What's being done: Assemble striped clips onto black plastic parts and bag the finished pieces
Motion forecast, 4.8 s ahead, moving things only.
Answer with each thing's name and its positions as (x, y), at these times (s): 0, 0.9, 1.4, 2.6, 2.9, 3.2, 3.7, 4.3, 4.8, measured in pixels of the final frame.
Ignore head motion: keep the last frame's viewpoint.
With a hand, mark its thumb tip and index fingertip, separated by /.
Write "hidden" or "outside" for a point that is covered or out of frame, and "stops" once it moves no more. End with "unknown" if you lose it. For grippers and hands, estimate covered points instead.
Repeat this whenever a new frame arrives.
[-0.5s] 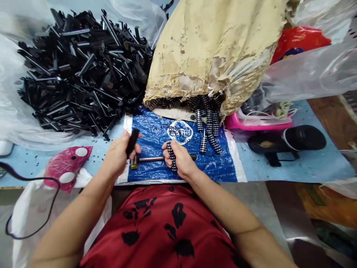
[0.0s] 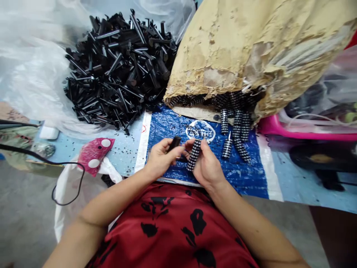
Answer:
small hammer with yellow-tipped head: (182, 159) (177, 160) (173, 161) (166, 166) (162, 164) (169, 163) stops
black plastic part: (174, 144) (164, 154) (150, 143) (91, 196) hidden hidden hidden hidden hidden
black-and-white striped clip: (194, 155) (168, 157) (153, 144) (92, 198) hidden hidden hidden hidden hidden
black plastic part: hidden hidden hidden hidden hidden (135, 118) (153, 140) (158, 145) (165, 149)
black-and-white striped clip: (224, 122) (224, 122) (224, 122) (224, 122) (224, 122) (223, 119) (202, 144) (179, 155) (192, 147)
left hand: (186, 149)/(180, 146) (173, 147)/(178, 151) (157, 146)/(157, 143) (120, 171)/(119, 165) (132, 126)/(131, 128) (136, 127)/(133, 130) (158, 137)/(155, 135) (172, 148)/(164, 152) (171, 147)/(171, 153)
right hand: (202, 137)/(187, 142) (168, 172)/(177, 148) (178, 166)/(177, 153) (181, 167)/(182, 161) (183, 158)/(184, 152) (219, 126)/(228, 120) (209, 134)/(196, 136) (175, 156)/(177, 150) (207, 123)/(188, 136)

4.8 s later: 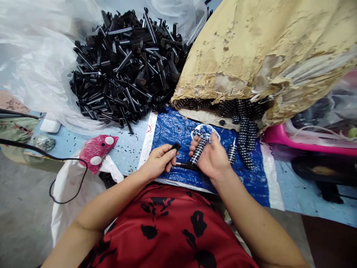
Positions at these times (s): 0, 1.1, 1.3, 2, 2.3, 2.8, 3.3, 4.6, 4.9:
small hammer with yellow-tipped head: (183, 165) (183, 165) (183, 165) (180, 167) (190, 154) (165, 172) (180, 169) stops
black plastic part: (172, 150) (176, 149) (175, 146) (152, 142) (155, 149) (156, 148) (96, 194) hidden hidden
black-and-white striped clip: (199, 150) (180, 158) (178, 160) (155, 142) (157, 151) (130, 171) (96, 197) hidden hidden
black plastic part: hidden hidden hidden hidden hidden hidden hidden (140, 148) (153, 152)
black-and-white striped clip: (252, 136) (252, 136) (252, 136) (252, 136) (252, 136) (252, 136) (252, 136) (206, 150) (197, 153)
left hand: (179, 148)/(177, 154) (181, 149)/(182, 154) (176, 142)/(179, 155) (159, 146)/(158, 142) (161, 154)/(157, 151) (163, 155)/(155, 151) (125, 145)/(120, 145) (138, 134)/(139, 144) (161, 142)/(162, 143)
right hand: (218, 126)/(196, 137) (176, 171)/(191, 143) (173, 173)/(189, 147) (179, 167)/(180, 159) (195, 159)/(191, 154) (172, 173)/(170, 169) (176, 171)/(178, 164) (217, 133)/(200, 139) (204, 135)/(187, 140)

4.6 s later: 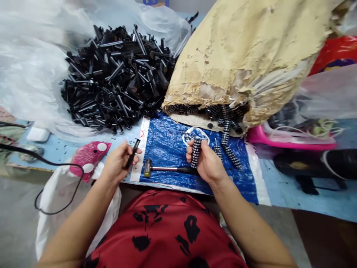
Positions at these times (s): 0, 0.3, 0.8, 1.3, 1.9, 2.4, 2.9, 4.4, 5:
small hammer with yellow-tipped head: (175, 169) (175, 169) (175, 169) (175, 169) (174, 170) (167, 160) (168, 175) (176, 167) (176, 167)
black plastic part: (133, 153) (146, 157) (163, 154) (165, 156) (145, 148) (146, 151) (121, 173) hidden hidden
black-and-white striped clip: (196, 153) (187, 156) (171, 151) (167, 162) (147, 149) (135, 162) (123, 175) hidden hidden
black plastic part: hidden hidden hidden hidden hidden hidden hidden (156, 140) (163, 150)
black-and-white striped clip: (226, 134) (226, 134) (226, 134) (226, 134) (226, 134) (226, 134) (226, 134) (200, 149) (181, 158)
left hand: (131, 140)/(132, 150) (153, 146)/(154, 148) (176, 158)/(174, 157) (169, 150)/(170, 155) (151, 152)/(150, 148) (151, 159)/(144, 157) (122, 177)/(118, 176) (155, 146)/(155, 144) (162, 150)/(160, 146)
right hand: (204, 137)/(190, 142) (192, 139)/(178, 144) (170, 167)/(178, 137) (165, 176)/(174, 152) (175, 171)/(175, 164) (173, 165)/(169, 160) (174, 176)/(172, 172) (208, 143)/(196, 139) (183, 142)/(174, 148)

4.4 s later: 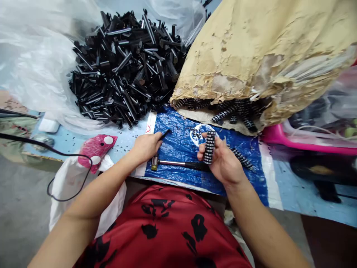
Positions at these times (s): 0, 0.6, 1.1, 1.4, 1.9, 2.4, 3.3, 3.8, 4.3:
small hammer with yellow-tipped head: (183, 165) (183, 165) (183, 165) (183, 165) (183, 165) (188, 162) (172, 171) (196, 167) (203, 168)
black plastic part: (162, 136) (170, 147) (182, 150) (178, 150) (177, 157) (153, 145) (154, 147) hidden hidden
black-and-white striped clip: (209, 148) (189, 156) (194, 147) (183, 157) (180, 161) (155, 147) (157, 148) hidden hidden
left hand: (161, 142)/(161, 141) (169, 147)/(167, 143) (192, 155)/(188, 151) (185, 150)/(182, 158) (184, 150)/(184, 154) (158, 148)/(156, 146) (161, 146)/(151, 151) unknown
right hand: (219, 142)/(205, 137) (192, 140)/(182, 145) (203, 140)/(187, 139) (177, 173)/(195, 143) (172, 173)/(187, 147) (189, 166)/(187, 160) (175, 173)/(170, 167) (196, 171)/(198, 160) outside

